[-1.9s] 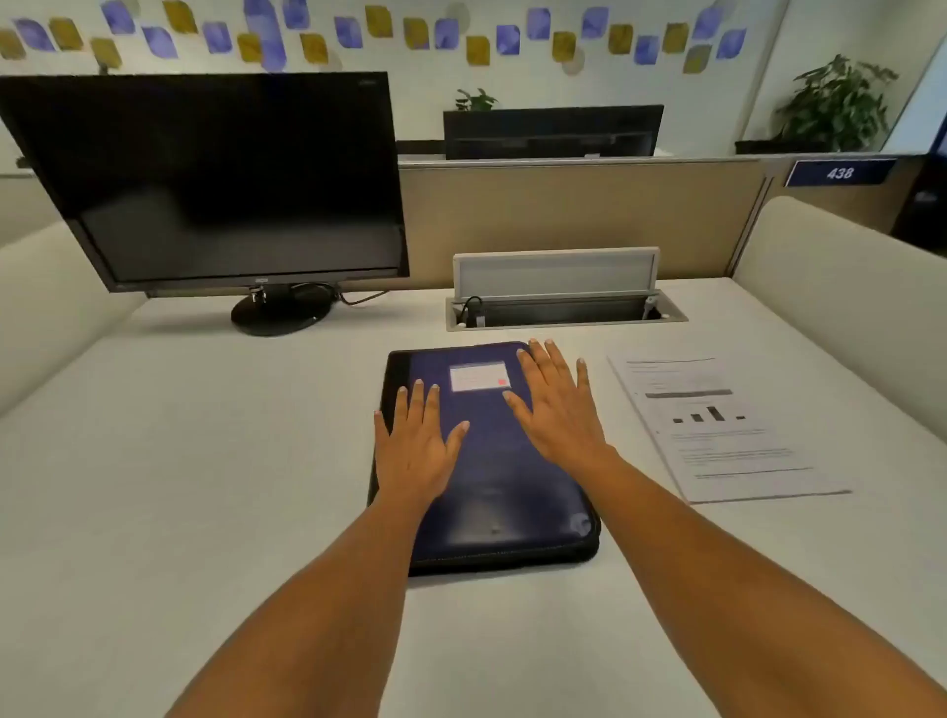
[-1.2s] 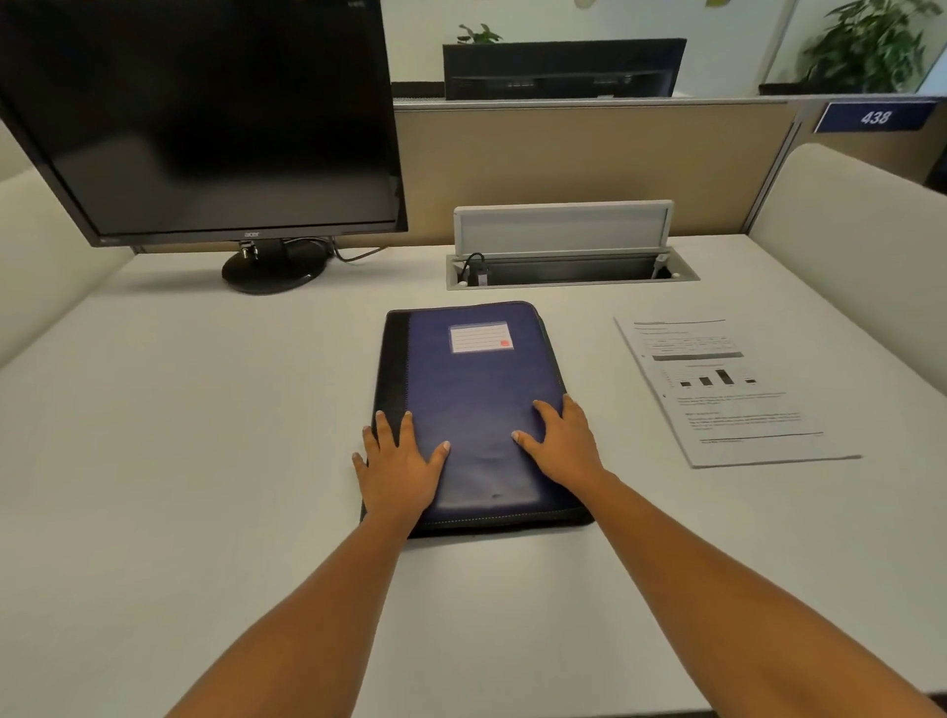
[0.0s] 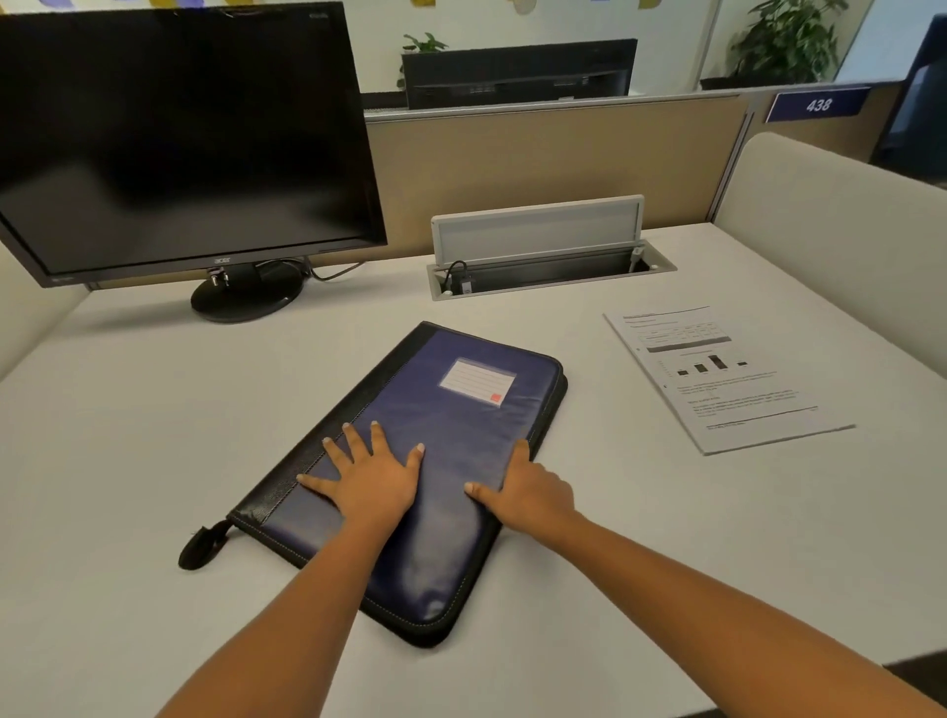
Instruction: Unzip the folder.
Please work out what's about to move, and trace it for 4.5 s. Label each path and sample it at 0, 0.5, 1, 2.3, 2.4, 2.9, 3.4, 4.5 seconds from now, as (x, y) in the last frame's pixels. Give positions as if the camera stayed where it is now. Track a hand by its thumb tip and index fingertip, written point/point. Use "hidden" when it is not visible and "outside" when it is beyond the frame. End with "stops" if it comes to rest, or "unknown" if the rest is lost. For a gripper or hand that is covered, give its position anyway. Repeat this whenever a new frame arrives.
blue zippered folder: (417, 466) (410, 464) (404, 468) (390, 477) (388, 477) (390, 477) (393, 475) (415, 459)
left hand: (420, 440)/(372, 417) (431, 444)/(378, 420) (394, 447)/(367, 418) (506, 403)/(445, 380) (498, 407)/(444, 381) (497, 408)/(445, 381) (498, 407)/(446, 381) (559, 478)/(508, 421)
right hand: (466, 481)/(517, 431) (503, 405)/(531, 357) (530, 437)/(558, 403) (511, 356)/(504, 364) (512, 359)/(505, 367) (524, 380)/(518, 383) (543, 414)/(538, 418) (560, 393)/(552, 395)

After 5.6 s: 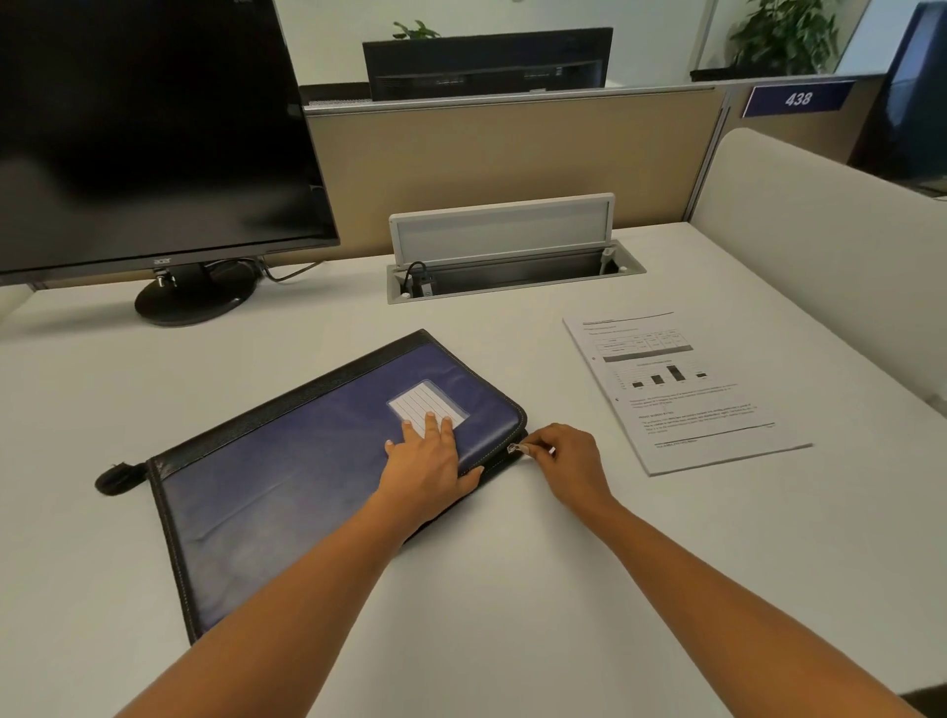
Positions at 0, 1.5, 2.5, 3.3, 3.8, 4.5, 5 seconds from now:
blue zippered folder: (337, 466) (341, 462) (366, 455) (372, 444) (373, 443) (394, 431) (395, 423)
left hand: (477, 467)/(445, 413) (473, 457)/(444, 417) (438, 513)/(412, 450) (449, 483)/(411, 440) (445, 514)/(422, 442) (455, 571)/(449, 475) (485, 540)/(469, 463)
right hand: (525, 442)/(523, 443) (501, 456)/(501, 455) (523, 418)/(522, 420) (472, 475)/(471, 475) (478, 460)/(476, 462) (506, 445)/(505, 448) (509, 485)/(505, 488)

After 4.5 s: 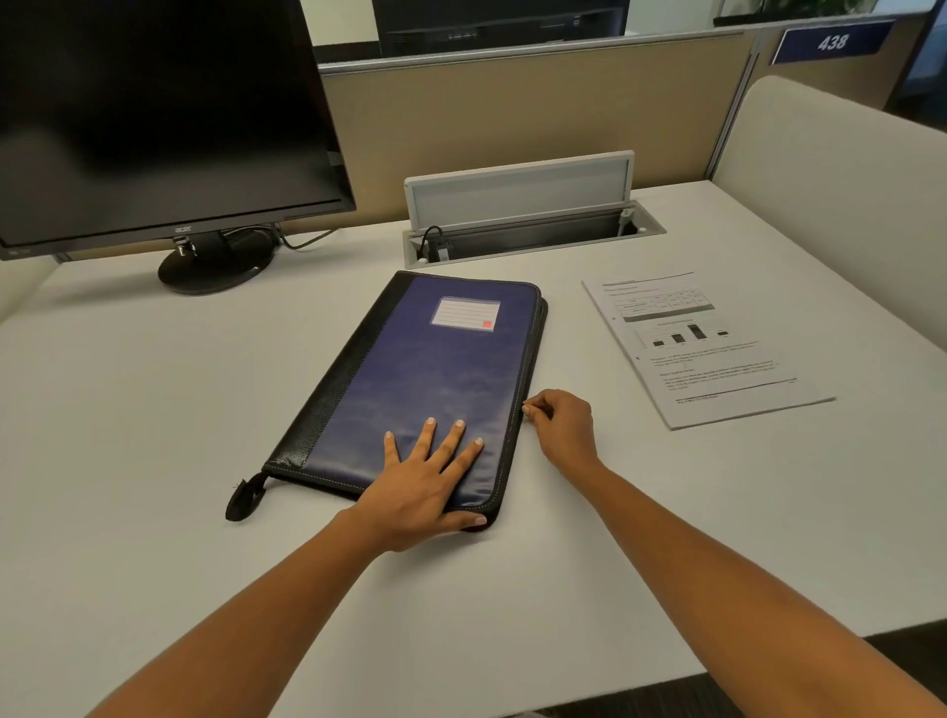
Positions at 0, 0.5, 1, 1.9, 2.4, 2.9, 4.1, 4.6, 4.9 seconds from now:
blue zippered folder: (422, 388) (422, 381) (430, 371) (457, 357) stops
left hand: (486, 515)/(476, 429) (513, 488)/(494, 419) (530, 455)/(505, 394) (494, 446)/(481, 397) (495, 446)/(481, 399) (502, 445)/(481, 398) (504, 440)/(483, 397) (507, 438)/(486, 396) (496, 435)/(485, 400)
right hand: (530, 402)/(528, 405) (534, 439)/(529, 442) (534, 469)/(534, 470) (587, 429)/(586, 431) (570, 442)/(566, 443) (568, 429)/(576, 452) (564, 431)/(573, 456) (484, 465)/(491, 473) (484, 464)/(489, 471)

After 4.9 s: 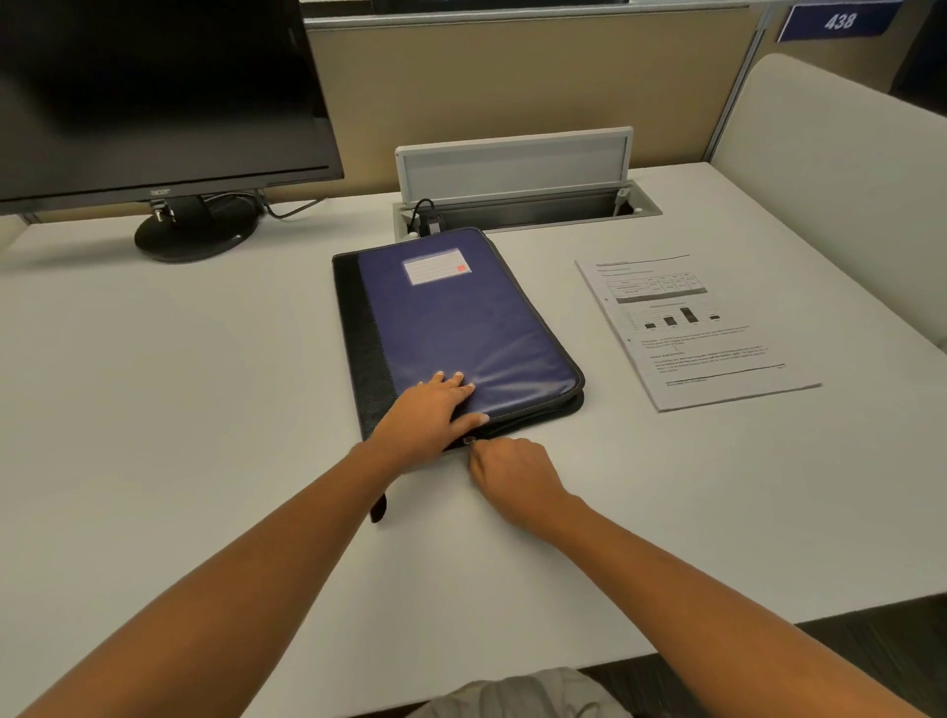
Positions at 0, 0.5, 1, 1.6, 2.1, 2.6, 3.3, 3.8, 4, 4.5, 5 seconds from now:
left hand: (485, 412)/(474, 377) (402, 445)/(387, 401) (400, 443)/(387, 402) (403, 439)/(390, 400) (406, 434)/(391, 408) (387, 456)/(366, 484) (400, 453)/(408, 465) (386, 464)/(389, 454) (388, 472)/(397, 457) (399, 459)/(394, 487) (386, 492)/(390, 483)
right hand: (471, 442)/(476, 449) (486, 457)/(478, 459) (437, 465)/(434, 461) (408, 464)/(417, 469) (391, 472)/(402, 479) (401, 456)/(415, 476) (414, 437)/(425, 467) (422, 451)/(443, 477) (422, 463)/(442, 483) (405, 488)/(418, 494) (422, 476)/(441, 481)

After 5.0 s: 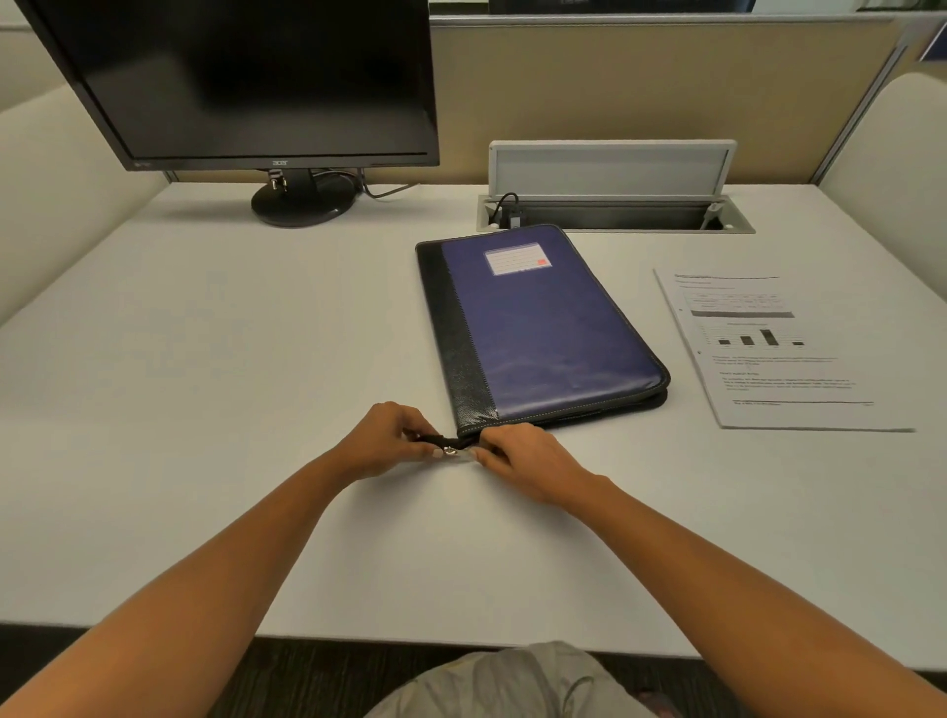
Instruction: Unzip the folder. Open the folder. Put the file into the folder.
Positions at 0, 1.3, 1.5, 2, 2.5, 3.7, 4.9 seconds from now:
blue zippered folder: (533, 324) (505, 329) (501, 315) (463, 328) (405, 334) (435, 349) (434, 357)
left hand: (439, 454)/(444, 447) (511, 427)/(487, 362) (507, 397)/(481, 344) (388, 328)/(391, 316) (278, 356)/(283, 357) (457, 360)/(429, 329) (748, 328)/(703, 311)
right hand: (474, 445)/(491, 454) (604, 371)/(623, 368) (612, 330)/(625, 326) (514, 355)/(526, 339) (510, 398)/(531, 359) (560, 422)/(579, 388) (805, 338)/(852, 343)

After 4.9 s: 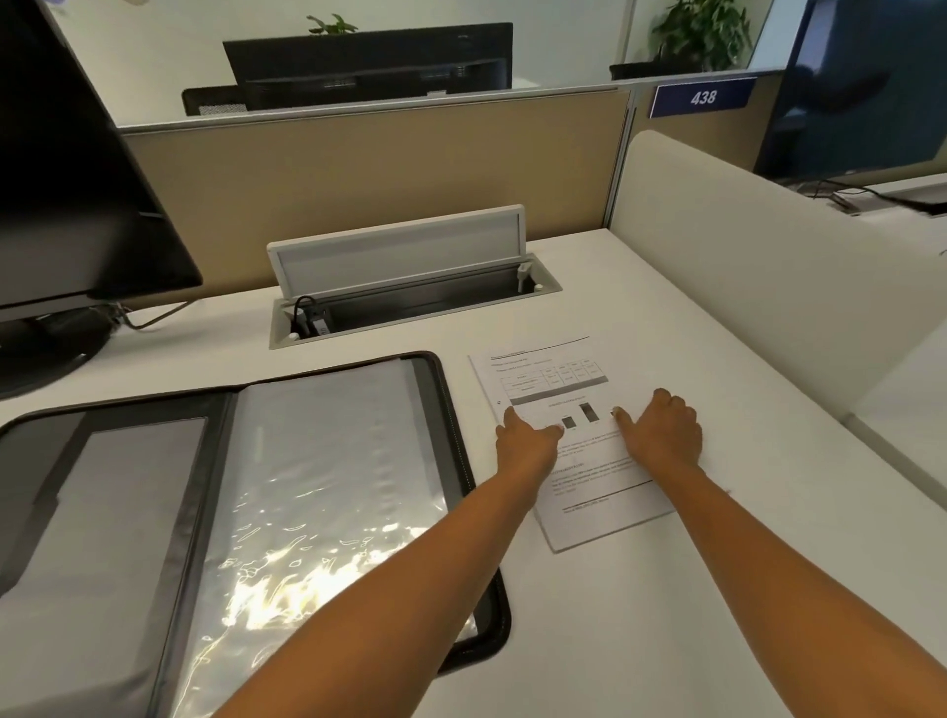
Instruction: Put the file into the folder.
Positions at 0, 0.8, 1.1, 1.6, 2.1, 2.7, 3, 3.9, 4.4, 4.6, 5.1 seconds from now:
stack of printed papers: (589, 434) (511, 403) (368, 364) (205, 416) (210, 408) (288, 366) (311, 349) (298, 267) (302, 272) (303, 263) (290, 246)
left hand: (557, 424)/(516, 406) (457, 409)/(465, 395) (300, 373)/(309, 365) (193, 464)/(193, 452) (191, 483)/(202, 465) (195, 604)/(215, 507) (199, 641)/(214, 537) (293, 442)/(273, 400) (297, 436)/(283, 417) (297, 436)/(282, 419) (298, 431)/(288, 386)
right hand: (618, 408)/(660, 401) (602, 381)/(596, 373) (471, 359)/(473, 354) (328, 413)/(339, 388) (323, 438)/(337, 414) (378, 401)/(385, 385) (381, 393)/(393, 382) (350, 317)/(361, 309) (347, 326)/(356, 317) (344, 320)/(352, 310) (326, 306)/(335, 294)

